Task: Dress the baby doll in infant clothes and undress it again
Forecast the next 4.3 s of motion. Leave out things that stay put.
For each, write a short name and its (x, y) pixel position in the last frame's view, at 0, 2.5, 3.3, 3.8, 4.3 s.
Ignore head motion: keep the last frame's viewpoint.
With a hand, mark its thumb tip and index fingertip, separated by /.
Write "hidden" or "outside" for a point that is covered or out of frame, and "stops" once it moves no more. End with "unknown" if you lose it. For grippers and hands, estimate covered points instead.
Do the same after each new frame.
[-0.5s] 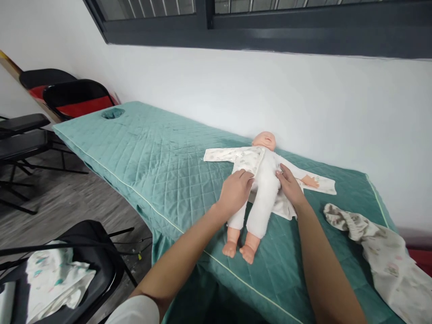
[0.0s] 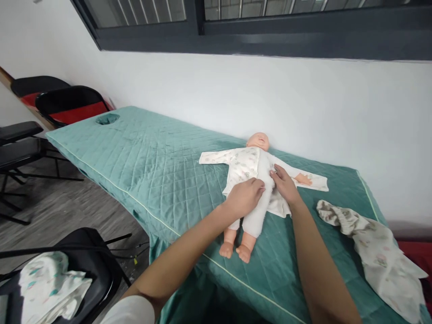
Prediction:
baby doll with white cloth body: (261, 180) (257, 184) (252, 186) (244, 188) (247, 189)
white printed baby shirt: (246, 166) (268, 174) (255, 162) (247, 170) (248, 171)
left hand: (262, 189)/(262, 189) (269, 158)/(267, 159) (256, 146)/(258, 144) (228, 172)/(231, 167) (225, 196)/(228, 191)
right hand: (271, 172)/(273, 165) (272, 167)/(272, 157) (254, 173)/(255, 166) (253, 174)/(253, 161) (260, 187)/(267, 172)

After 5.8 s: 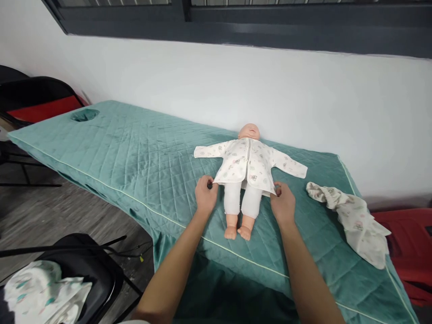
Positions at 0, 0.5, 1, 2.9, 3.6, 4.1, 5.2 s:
white printed baby shirt: (246, 162) (247, 162) (247, 163) (250, 152) (250, 153) (251, 153) (254, 153)
right hand: (273, 192)/(272, 186) (272, 195)/(271, 182) (274, 198)/(274, 183) (278, 154)/(270, 149) (279, 152)/(272, 147) (300, 164)/(300, 161) (271, 183)/(271, 167)

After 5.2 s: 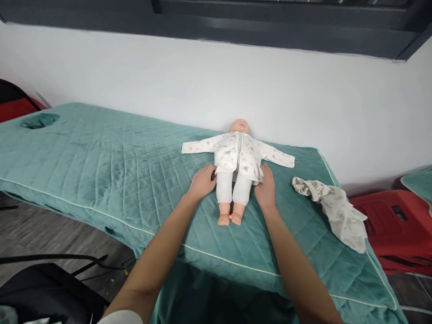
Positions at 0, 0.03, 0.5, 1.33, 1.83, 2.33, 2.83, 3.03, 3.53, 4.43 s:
white printed baby shirt: (239, 154) (239, 154) (238, 153) (214, 155) (213, 153) stops
white printed baby pants: (337, 210) (337, 210) (337, 210) (337, 210) (336, 207) (294, 225) hidden hidden hidden (234, 310)
left hand: (214, 177)/(217, 174) (214, 178)/(217, 176) (214, 176)/(218, 168) (191, 162)/(187, 160) (195, 167)/(196, 162) (282, 208)/(291, 177) unknown
right hand: (258, 182)/(258, 167) (259, 182)/(258, 167) (256, 178)/(251, 168) (285, 178)/(287, 177) (308, 195)/(309, 194) unknown

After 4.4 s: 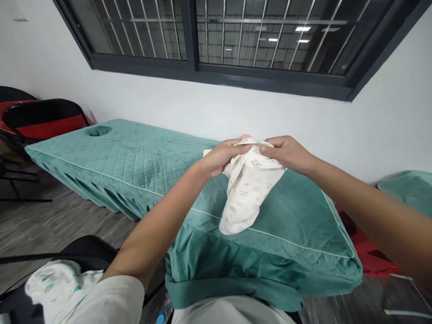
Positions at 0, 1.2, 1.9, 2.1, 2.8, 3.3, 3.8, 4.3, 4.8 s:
white printed baby pants: (250, 182) (234, 178) (237, 178) (231, 183) (240, 200) (242, 185) (249, 167) (245, 167) (244, 166)
left hand: (255, 148)/(256, 152) (241, 181)/(245, 178) (237, 180)/(240, 179) (236, 174)/(239, 172) (245, 191)/(246, 190) (253, 181)/(255, 182) (253, 161)/(251, 161) (243, 161)/(240, 159) (240, 160)/(240, 164)
right hand: (260, 152)/(259, 158) (248, 151)/(240, 156) (250, 149)/(241, 152) (243, 169)/(236, 171) (247, 195)/(245, 197) (258, 190)/(255, 187) (260, 168)/(257, 167) (256, 169)/(259, 164) (255, 169)/(255, 164)

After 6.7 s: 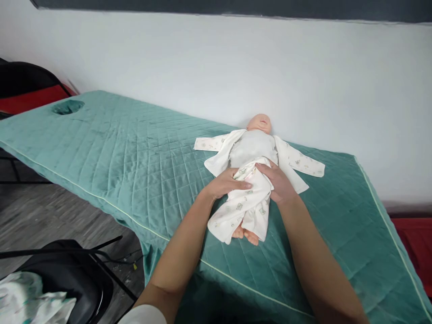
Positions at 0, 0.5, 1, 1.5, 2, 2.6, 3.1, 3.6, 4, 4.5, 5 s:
baby doll with white cloth body: (253, 157) (253, 158) (252, 158) (252, 160) (252, 165) (251, 166) (252, 166) (252, 165) (252, 162) (251, 162) (252, 159)
white printed baby pants: (244, 200) (243, 200) (245, 202) (245, 200) (250, 220) (243, 225) (248, 226) (243, 216) (240, 200) (242, 199) (247, 205)
left hand: (251, 186)/(251, 181) (243, 168)/(247, 171) (247, 182)/(250, 180) (240, 176)/(245, 173) (238, 232)/(237, 213) (227, 241)/(226, 235) (235, 236)/(237, 227) (224, 200)/(223, 196) (226, 175)/(228, 171) (226, 173)/(228, 171) (229, 183)/(230, 181)
right hand: (254, 165)/(251, 163) (246, 182)/(240, 172) (248, 172)/(245, 168) (242, 183)/(238, 177) (246, 196)/(245, 196) (246, 203)/(246, 203) (246, 203)/(248, 205) (243, 202)/(246, 200) (243, 194)/(246, 195) (246, 184)/(243, 184) (251, 179)/(248, 175)

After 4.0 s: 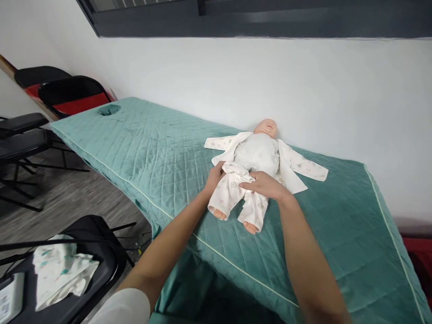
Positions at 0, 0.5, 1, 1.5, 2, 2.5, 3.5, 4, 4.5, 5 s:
white printed baby pants: (238, 193) (240, 192) (243, 196) (242, 193) (246, 181) (245, 185) stops
left hand: (228, 170)/(230, 167) (229, 169)/(230, 167) (229, 176)/(231, 175) (249, 172)/(247, 173) (235, 151)/(233, 154) (237, 153)/(236, 157) (234, 151)/(230, 151) (236, 155)/(234, 156) (233, 150)/(234, 155) (233, 165)/(235, 157)
right hand: (240, 186)/(244, 188) (243, 176)/(242, 178) (247, 172)/(247, 170) (249, 169)/(251, 168) (279, 156)/(279, 161) (271, 162)/(276, 161) (278, 157)/(276, 159) (273, 161)/(277, 162) (271, 167)/(273, 170) (271, 172)/(272, 173)

